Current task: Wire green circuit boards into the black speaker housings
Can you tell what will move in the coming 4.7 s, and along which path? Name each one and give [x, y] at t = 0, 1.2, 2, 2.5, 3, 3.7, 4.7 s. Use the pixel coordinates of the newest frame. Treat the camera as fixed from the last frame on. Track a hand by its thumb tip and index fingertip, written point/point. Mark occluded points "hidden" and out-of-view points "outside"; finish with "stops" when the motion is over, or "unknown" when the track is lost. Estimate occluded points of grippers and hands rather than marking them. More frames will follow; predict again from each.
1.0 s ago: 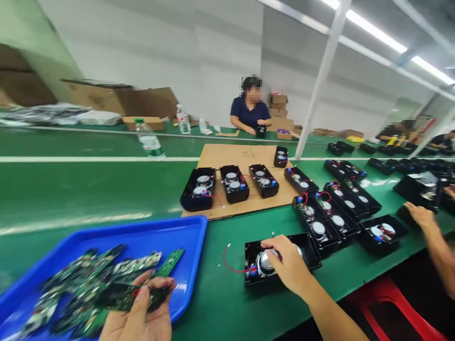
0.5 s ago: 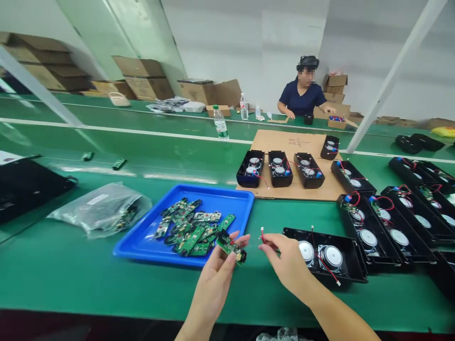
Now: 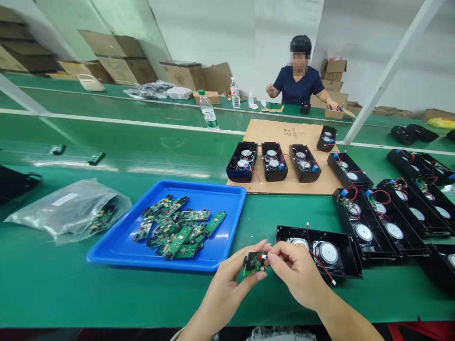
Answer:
green circuit board: [256, 262] [287, 300] [306, 254] [306, 254] [303, 248] [303, 242] [305, 247]
left hand: [265, 270]/[265, 246] [297, 305]/[300, 289] [307, 257]/[312, 256] [309, 256]/[319, 253] [305, 256]/[309, 254] [305, 247]/[306, 253] [308, 252]/[312, 254]
right hand: [268, 257]/[271, 273] [330, 273]/[325, 281] [313, 254]/[310, 261] [309, 255]/[305, 250] [312, 230]/[309, 226] [316, 254]/[307, 258] [306, 251]/[315, 249]

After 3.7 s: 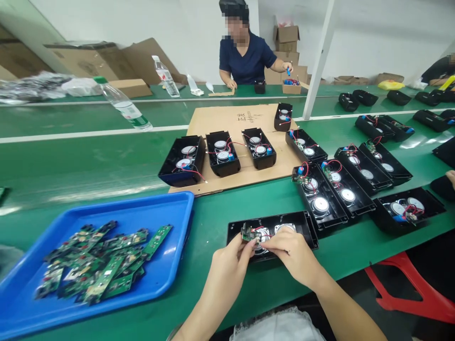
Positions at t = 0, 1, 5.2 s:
right hand: [266, 243]/[258, 251] [262, 241]/[265, 239] unknown

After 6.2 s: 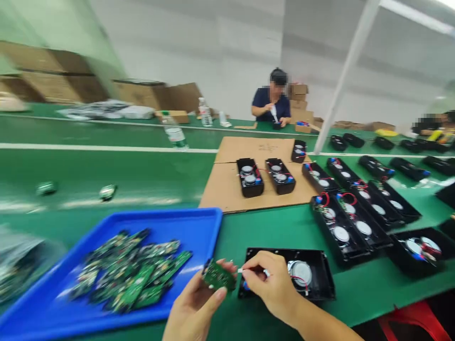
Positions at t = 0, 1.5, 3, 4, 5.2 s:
green circuit board: hidden [229, 292] [240, 294] [244, 340] [265, 272]
right hand: [244, 271]/[240, 278] [244, 279]/[230, 282] [255, 299]/[243, 298] [307, 267]/[289, 274] [279, 267]/[277, 281]

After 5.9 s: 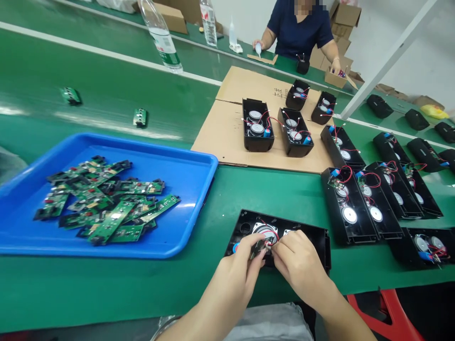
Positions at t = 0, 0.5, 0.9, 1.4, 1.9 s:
green circuit board: [260, 248] [259, 252] [249, 249] [259, 255] [265, 246]
left hand: [260, 253]/[268, 240] [257, 257]/[268, 246] [250, 252]/[250, 244] [260, 257]/[256, 248] [266, 248]/[262, 230]
right hand: [274, 246]/[271, 259] [270, 248]/[268, 253] [288, 243]/[279, 238] [288, 243]/[277, 238] [286, 253]/[279, 259]

